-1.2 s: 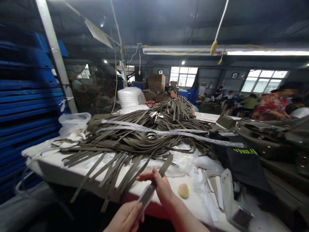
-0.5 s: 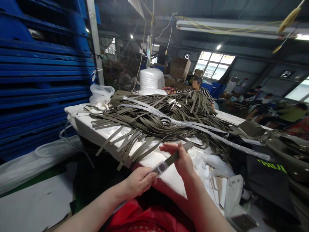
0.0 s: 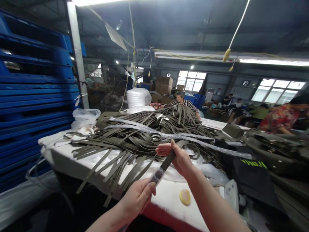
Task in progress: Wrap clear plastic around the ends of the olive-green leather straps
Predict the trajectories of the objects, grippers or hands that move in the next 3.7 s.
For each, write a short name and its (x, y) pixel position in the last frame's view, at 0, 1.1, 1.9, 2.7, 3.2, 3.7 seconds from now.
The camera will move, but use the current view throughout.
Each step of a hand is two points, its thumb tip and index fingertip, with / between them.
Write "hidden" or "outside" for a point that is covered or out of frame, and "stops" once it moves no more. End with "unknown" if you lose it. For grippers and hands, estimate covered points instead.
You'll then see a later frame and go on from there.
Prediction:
olive-green strap in clear plastic sleeve: (158, 175) (176, 140) (177, 146) (175, 165) (230, 179) (156, 107)
left hand: (154, 183)/(153, 196) (181, 148)/(176, 160) (183, 145)/(181, 159) (162, 182)/(172, 181) unknown
right hand: (174, 140)/(158, 149) (218, 93)/(192, 106) (198, 117)/(180, 125) (164, 178)/(155, 192) (284, 137)/(278, 137) (239, 118)/(232, 119)

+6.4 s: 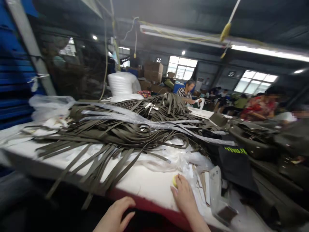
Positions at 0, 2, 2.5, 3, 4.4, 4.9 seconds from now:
long clear plastic sleeve: hidden hidden outside outside outside (115, 228)

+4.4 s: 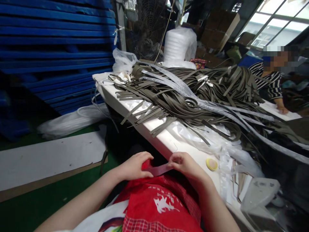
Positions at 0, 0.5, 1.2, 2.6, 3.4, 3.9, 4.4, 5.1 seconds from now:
long clear plastic sleeve: (159, 170) (163, 162) (164, 156) (170, 158) (122, 197) (120, 197) (118, 178) (161, 168)
left hand: (153, 177)/(154, 165) (165, 167)/(160, 169) (166, 162)/(161, 167) (168, 155)/(172, 157) unknown
right hand: (170, 167)/(170, 168) (168, 159)/(169, 162) (207, 160)/(210, 160) (171, 178)/(181, 182) (146, 188)/(152, 189) (147, 182)/(153, 186) (150, 167)/(155, 172) (179, 172)/(177, 170)

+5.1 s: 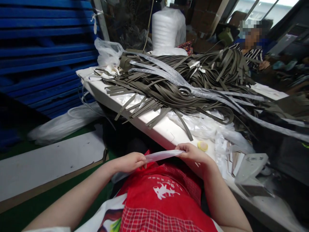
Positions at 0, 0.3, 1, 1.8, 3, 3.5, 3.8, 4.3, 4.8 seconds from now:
long clear plastic sleeve: (159, 156) (166, 156) (169, 147) (170, 146) (165, 146) (165, 145) (167, 139) (164, 143) (164, 138)
left hand: (147, 162)/(145, 171) (164, 159)/(162, 169) (160, 152)/(161, 159) (174, 152)/(172, 161) (164, 138)/(166, 145) (168, 140)/(168, 151) (171, 146)/(167, 155) (163, 137)/(165, 146) (162, 138)/(163, 147)
right hand: (177, 157)/(175, 156) (169, 159)/(166, 156) (180, 144)/(177, 140) (172, 145)/(174, 148) (171, 144)/(172, 146) (169, 145)/(173, 146) (169, 144)/(172, 146) (172, 143)/(173, 143) (171, 139)/(173, 140)

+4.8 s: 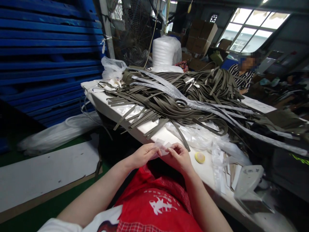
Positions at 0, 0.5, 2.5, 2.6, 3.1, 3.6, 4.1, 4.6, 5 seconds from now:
long clear plastic sleeve: (162, 148) (164, 147) hidden (153, 150) (153, 151) (169, 175) (166, 173) (162, 164) (162, 165)
pair of olive-green leather straps: hidden hidden (173, 119) (175, 119) (175, 129) (177, 149) (168, 146) (175, 143) (181, 136)
right hand: (168, 149)/(171, 151) (169, 150)/(171, 146) (177, 114)/(175, 117) (178, 115)/(176, 119) (181, 122)/(179, 123) (184, 131)/(179, 140) (161, 145)/(154, 150) (178, 131)/(169, 131) (174, 133)/(171, 136)

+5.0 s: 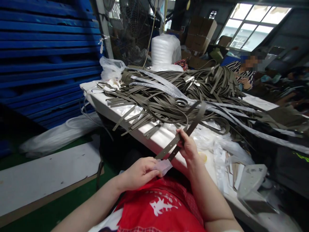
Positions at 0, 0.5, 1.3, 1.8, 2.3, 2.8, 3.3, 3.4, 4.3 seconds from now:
long clear plastic sleeve: (164, 167) (153, 157) (154, 157) (155, 157) (155, 157) (156, 156) (152, 149) (151, 149) (158, 156)
pair of olive-green leather straps: (182, 137) (191, 137) (196, 139) (196, 140) (190, 140) (186, 137) (166, 139) (166, 139) (201, 135)
left hand: (162, 171)/(164, 180) (149, 163)/(157, 165) (148, 163)/(157, 164) (149, 163)/(157, 164) (151, 163)/(157, 166) (156, 163)/(158, 168) (154, 156)/(157, 161) (154, 155)/(157, 160) (157, 163)/(160, 169)
right hand: (175, 134)/(172, 136) (183, 135)/(176, 134) (190, 136)/(184, 136) (189, 138)/(183, 138) (182, 140)/(176, 141) (175, 141)/(170, 143) (157, 150)/(155, 155) (159, 148)/(155, 150) (235, 118)/(213, 123)

